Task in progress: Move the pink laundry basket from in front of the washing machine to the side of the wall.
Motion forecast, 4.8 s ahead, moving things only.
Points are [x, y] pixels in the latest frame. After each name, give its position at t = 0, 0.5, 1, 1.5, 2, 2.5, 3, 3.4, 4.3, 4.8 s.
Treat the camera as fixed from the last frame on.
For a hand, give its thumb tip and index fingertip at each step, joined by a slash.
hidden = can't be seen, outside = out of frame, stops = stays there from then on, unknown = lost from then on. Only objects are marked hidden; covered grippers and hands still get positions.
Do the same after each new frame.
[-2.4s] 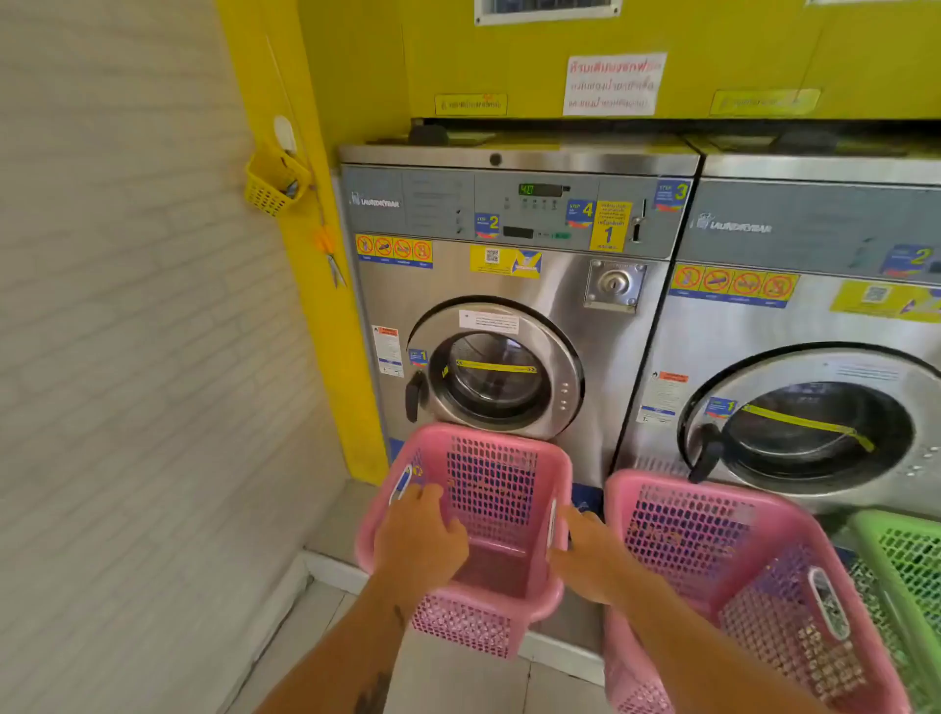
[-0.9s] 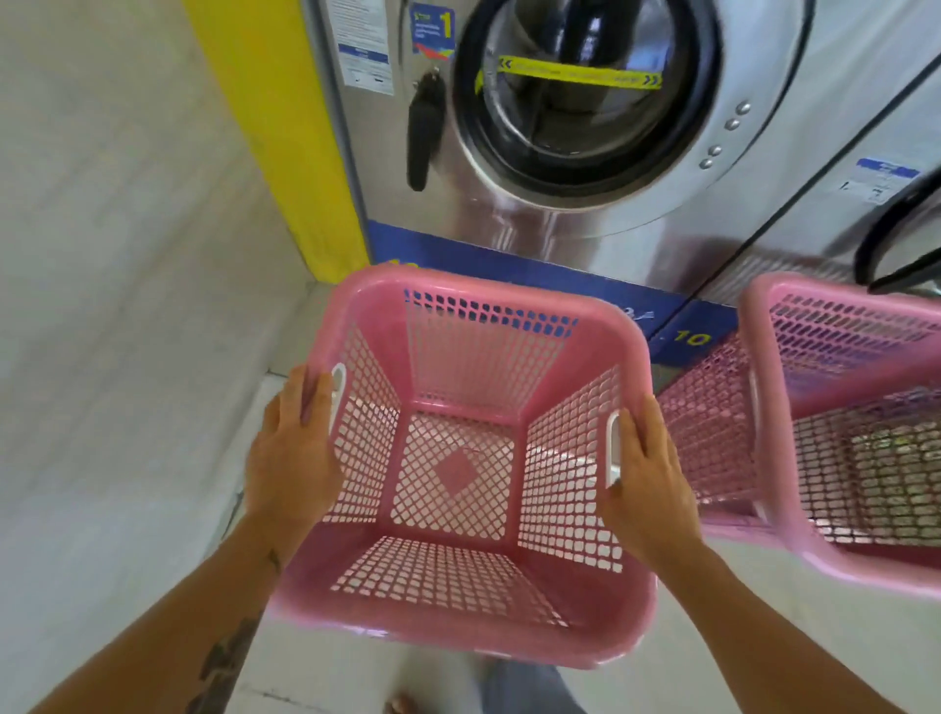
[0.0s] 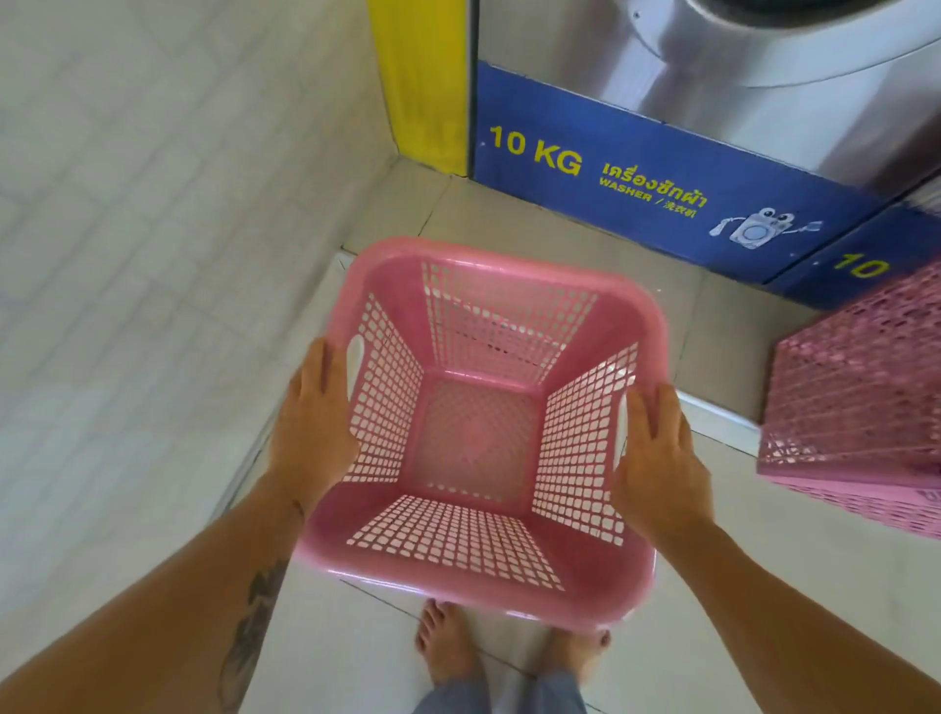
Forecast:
pink laundry basket: [478, 434] [473, 415] stops
pink laundry basket: [860, 405] [860, 405] [860, 405] outside outside outside [879, 565] [804, 532] [813, 523] [813, 523]
left hand: [354, 427]/[335, 345] [471, 379]/[492, 335] outside outside outside [882, 533]/[898, 457] [781, 556]/[785, 484] [732, 553]/[728, 481] outside outside
right hand: [621, 465]/[633, 397] [730, 466]/[736, 404] outside outside outside outside outside outside outside outside

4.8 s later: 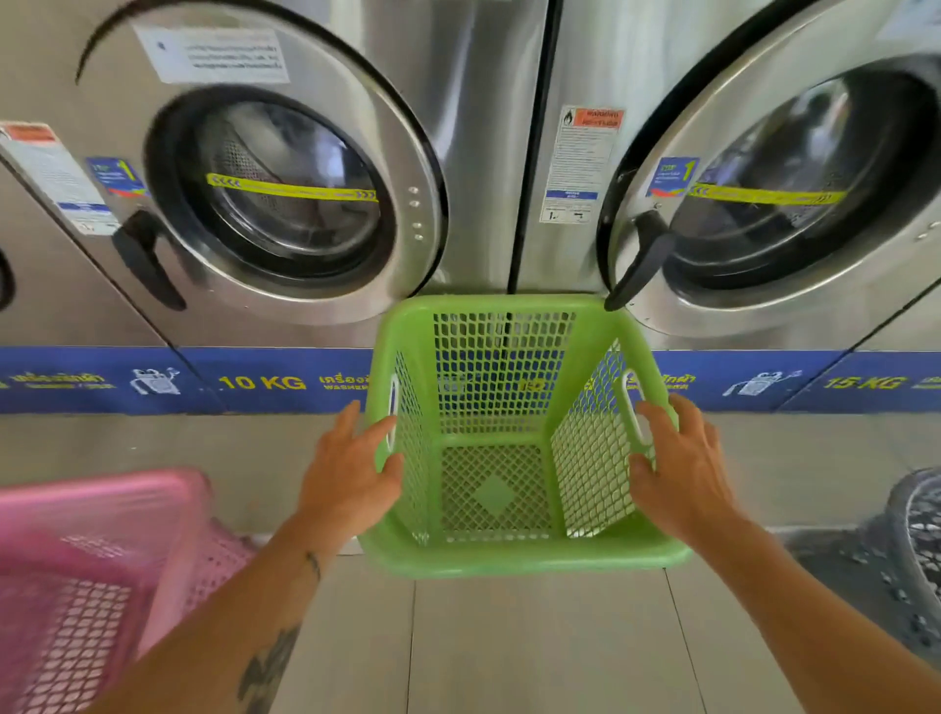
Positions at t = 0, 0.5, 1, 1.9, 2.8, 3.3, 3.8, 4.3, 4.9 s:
green laundry basket: [512, 439] [517, 447] [466, 534] [440, 637] [364, 660] stops
left hand: [398, 452]/[391, 411] [378, 464]/[387, 418] [278, 572]/[294, 517] [238, 700]/[242, 637] outside unknown
right hand: [637, 468]/[639, 413] [648, 455]/[645, 400] [621, 582]/[612, 513] [555, 680]/[551, 604] outside/[262, 640] outside outside outside outside

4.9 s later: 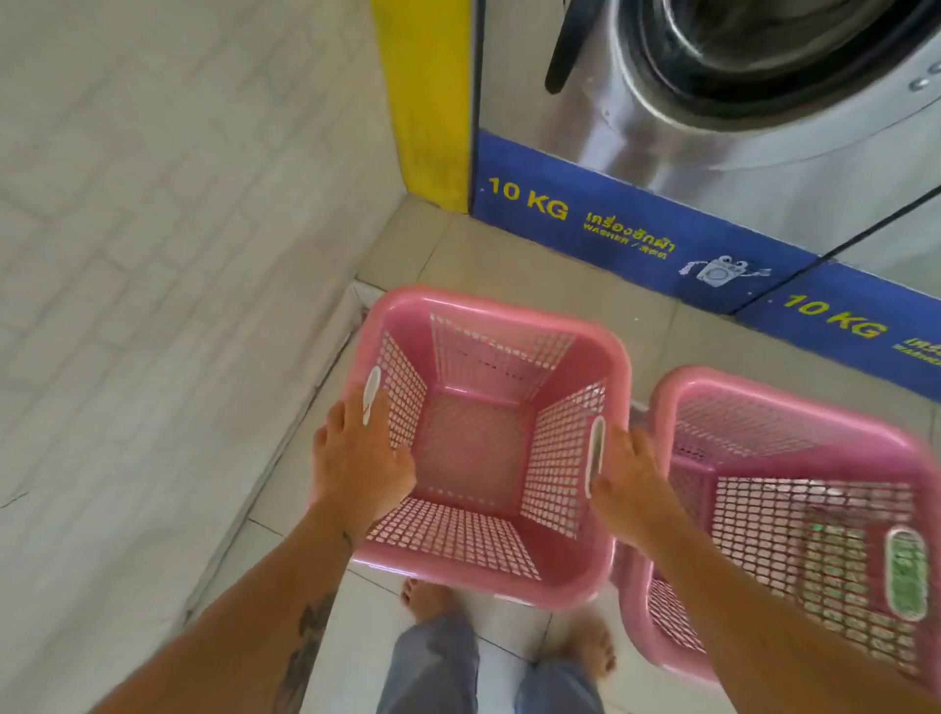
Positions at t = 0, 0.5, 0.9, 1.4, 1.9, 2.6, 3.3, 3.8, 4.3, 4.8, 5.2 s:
pink laundry basket: [482, 442] [464, 442] [428, 526] outside hidden hidden hidden hidden hidden hidden hidden
left hand: [403, 443]/[383, 380] [354, 427]/[356, 369] [242, 544]/[225, 455] unknown
right hand: [599, 482]/[601, 416] [585, 452]/[600, 388] [599, 450]/[578, 368] outside/[601, 712] unknown

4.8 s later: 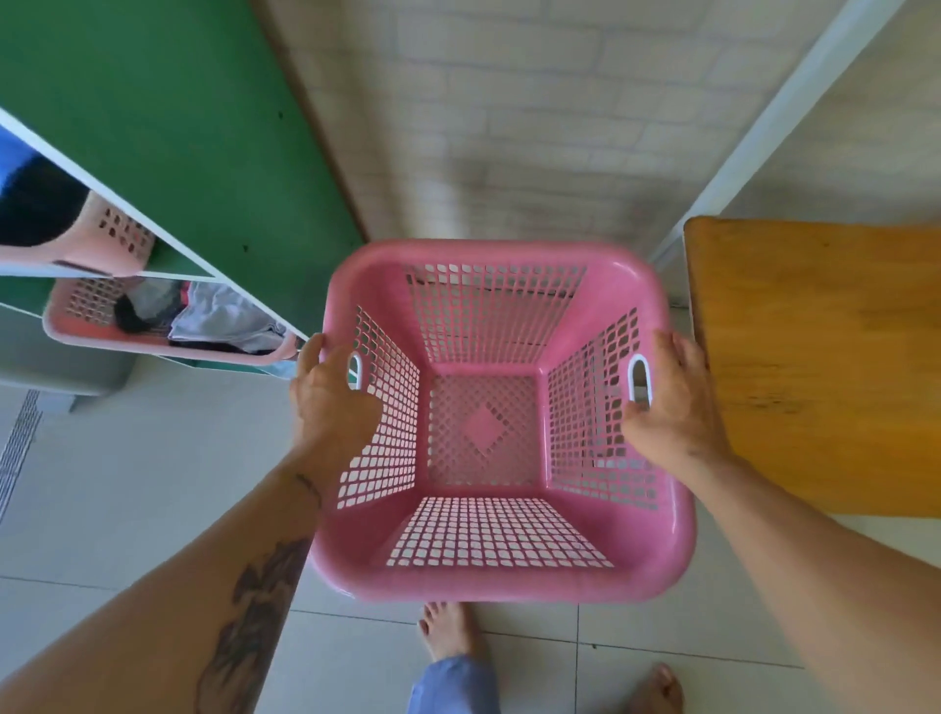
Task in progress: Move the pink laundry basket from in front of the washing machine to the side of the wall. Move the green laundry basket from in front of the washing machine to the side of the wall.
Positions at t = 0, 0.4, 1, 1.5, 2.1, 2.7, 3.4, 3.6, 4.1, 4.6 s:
pink laundry basket: [497, 424] [502, 421] [556, 444] stops
left hand: [347, 403]/[352, 336] [378, 382]/[394, 342] outside unknown
right hand: [627, 411]/[645, 338] [670, 403]/[687, 342] unknown

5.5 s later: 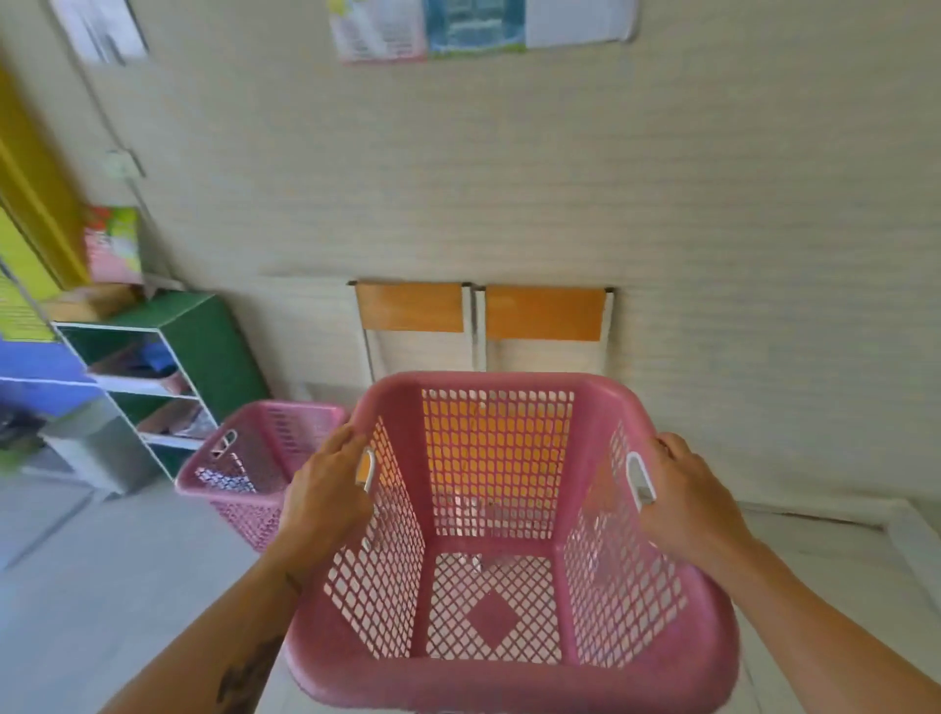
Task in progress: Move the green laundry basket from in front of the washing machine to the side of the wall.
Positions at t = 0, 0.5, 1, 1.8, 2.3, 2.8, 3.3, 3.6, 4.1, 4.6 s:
pink laundry basket: [503, 548] [300, 464] [227, 352] [227, 377] [252, 428] stops
left hand: [360, 488]/[379, 433] [134, 427]/[153, 388] [114, 307]/[119, 288] [156, 357]/[170, 333] [191, 418]/[215, 392] [198, 388]/[215, 386] [247, 348]/[264, 347] [309, 376]/[326, 380] [490, 478]/[505, 489] outside
right hand: [646, 497]/[641, 457] [400, 392]/[389, 361] [311, 315]/[310, 292] [285, 374]/[297, 341] [296, 437]/[317, 407] [277, 397]/[297, 387] [265, 380]/[291, 374] [306, 422]/[343, 415] [505, 598]/[568, 603] outside

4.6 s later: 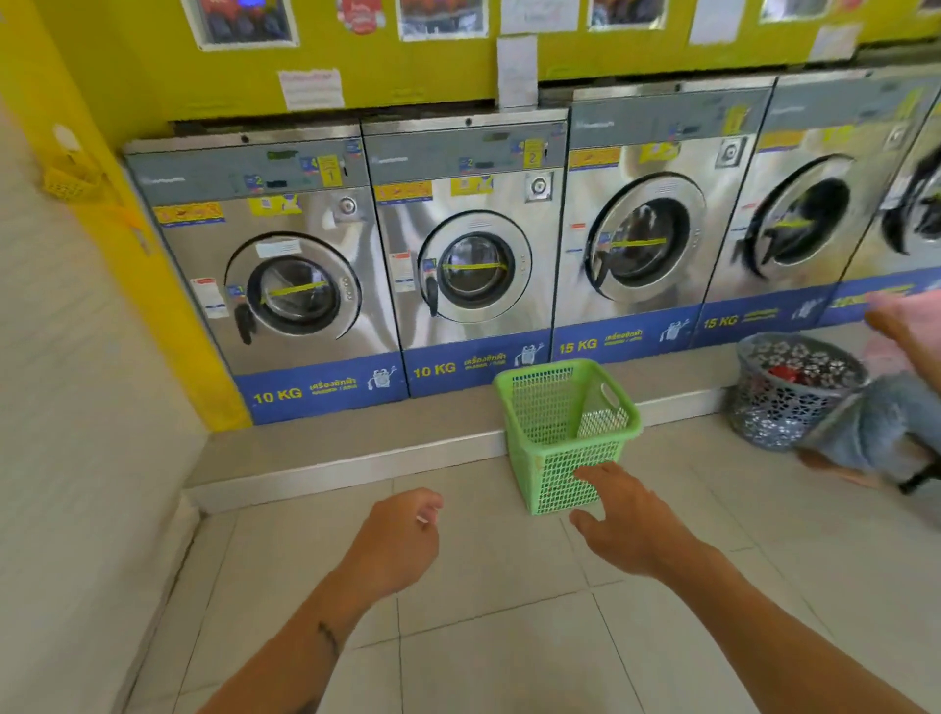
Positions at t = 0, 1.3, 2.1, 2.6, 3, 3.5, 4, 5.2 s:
green laundry basket: [566, 434] [566, 434] [565, 429] [503, 451] [445, 616] outside hidden hidden
left hand: [424, 523]/[445, 500] [533, 343]/[515, 334] [516, 411]/[498, 384] [465, 457]/[430, 437] outside unknown
right hand: [573, 507]/[576, 466] [611, 340]/[608, 329] [609, 383]/[591, 364] [517, 354]/[488, 340] [437, 454]/[406, 452] outside unknown

